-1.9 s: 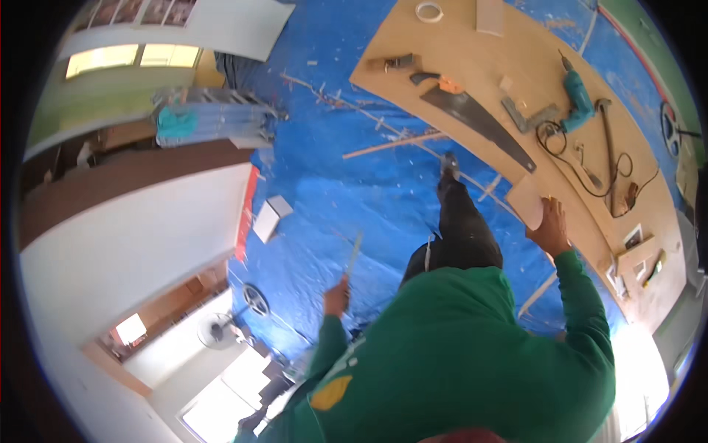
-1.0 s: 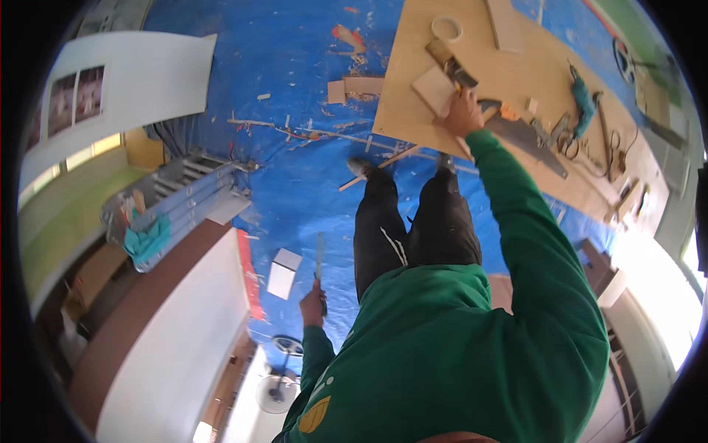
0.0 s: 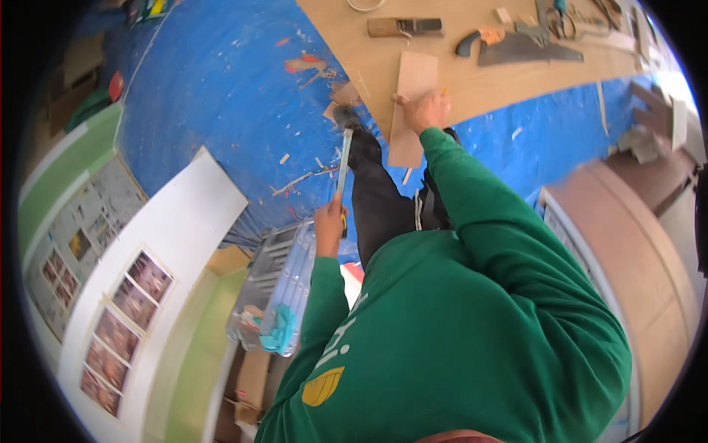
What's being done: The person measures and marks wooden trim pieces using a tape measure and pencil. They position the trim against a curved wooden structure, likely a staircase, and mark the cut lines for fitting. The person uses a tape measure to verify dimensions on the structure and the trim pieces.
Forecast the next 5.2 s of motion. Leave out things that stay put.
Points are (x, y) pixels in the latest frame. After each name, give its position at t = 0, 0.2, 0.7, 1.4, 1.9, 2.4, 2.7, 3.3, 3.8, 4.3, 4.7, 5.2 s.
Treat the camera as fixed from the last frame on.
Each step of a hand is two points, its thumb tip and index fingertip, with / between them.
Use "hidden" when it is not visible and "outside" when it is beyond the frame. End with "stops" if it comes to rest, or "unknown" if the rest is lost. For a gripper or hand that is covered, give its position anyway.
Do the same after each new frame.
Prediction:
light wooden plank: (412, 107) (409, 117) (392, 122) stops
yellow and black tape measure: (340, 206) (342, 152) (357, 147) (383, 112) (383, 111) (384, 112) (387, 109) (386, 109) (387, 109) (387, 109) (387, 98) (378, 109)
yellow pencil: (445, 93) (448, 103) (447, 88) (448, 74) (447, 68) (446, 68) (443, 66) (442, 65) (444, 68) (442, 70) (463, 89) hidden
left hand: (338, 194)/(344, 213) (340, 148)/(341, 167) (357, 144)/(349, 158) (381, 113)/(369, 122) (381, 112)/(369, 122) (382, 113)/(368, 127) (387, 111)/(369, 129) (386, 111)/(366, 129) (386, 111)/(367, 129) (388, 112)/(368, 126) (388, 96)/(363, 96) (396, 99)/(380, 98)
right hand: (394, 104)/(429, 101) (396, 105)/(429, 110) (429, 103)/(440, 89) (434, 89)/(437, 84) (431, 81)/(433, 80) (431, 81)/(435, 81) (428, 80)/(432, 81) (429, 83)/(433, 81) (435, 86)/(435, 80) (429, 84)/(431, 84) (441, 92)/(444, 95) (440, 268)/(438, 269)

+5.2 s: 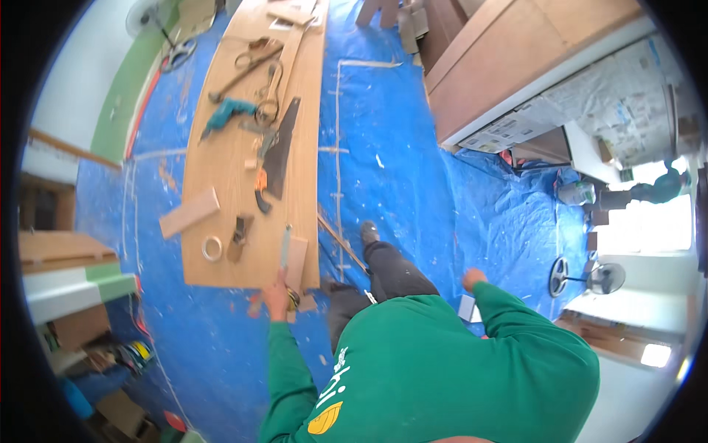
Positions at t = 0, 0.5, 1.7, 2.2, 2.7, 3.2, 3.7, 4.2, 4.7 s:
yellow and black tape measure: (288, 286) (339, 266) (391, 31) (430, 17) (438, 15) (449, 27) (455, 30) stops
yellow pencil: hidden hidden (456, 143) (443, 86) (428, 39) (451, 37) (459, 40) stops
left hand: (284, 272)/(283, 280) (328, 246)/(337, 258) (394, 29)/(384, 32) (433, 16)/(423, 17) (440, 14)/(433, 12) (449, 24)/(447, 23) (455, 27)/(453, 27) stops
right hand: (463, 282)/(466, 284) (457, 228)/(459, 230) (452, 146)/(449, 144) (449, 97)/(450, 105) (430, 35)/(427, 40) (450, 34)/(452, 35) (459, 37)/(459, 38) stops

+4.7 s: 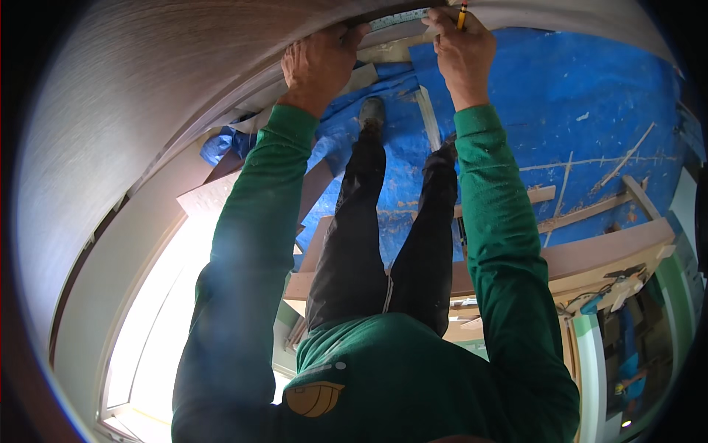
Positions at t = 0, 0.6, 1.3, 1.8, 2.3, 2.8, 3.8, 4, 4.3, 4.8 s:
yellow and black tape measure: (372, 25) (370, 24) (368, 24) (334, 33) (313, 86) (548, 105) hidden (695, 225) (672, 240) (661, 239)
yellow pencil: (461, 17) (460, 17) (478, 75) hidden hidden (634, 369) (631, 234) (634, 247) (650, 244) (672, 237)
left hand: (368, 32)/(346, 37) (369, 28)/(344, 30) (365, 23)/(349, 29) (325, 25)/(329, 11) (336, 66)/(328, 65) (537, 99)/(517, 89) unknown
right hand: (435, 10)/(432, 16) (433, 16)/(429, 15) (456, 68)/(442, 69) unknown

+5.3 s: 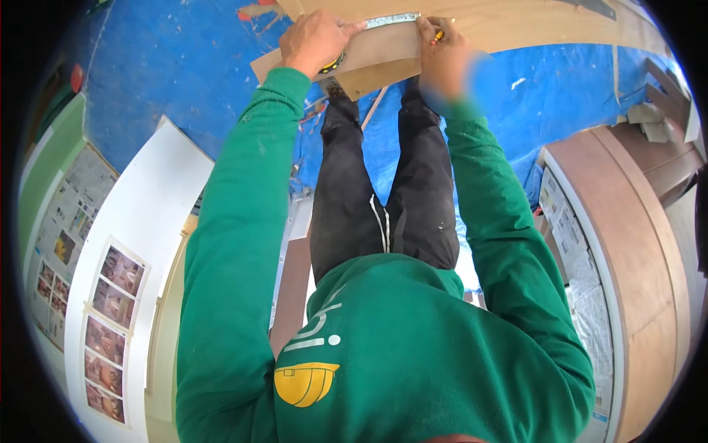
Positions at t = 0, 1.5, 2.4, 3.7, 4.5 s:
yellow and black tape measure: (348, 42) (358, 36) (360, 31) (509, 93) (690, 157)
yellow pencil: (438, 37) (436, 25) (457, 7) (554, 208) (672, 240)
left hand: (363, 26)/(336, 35) (371, 21)/(332, 38) (370, 23)/(333, 37) (542, 78)/(506, 86) (688, 168)/(688, 153)
right hand: (422, 19)/(427, 22) (419, 13)/(426, 16) (428, 5)/(425, 1) (558, 205)/(549, 202) (678, 234)/(676, 228)

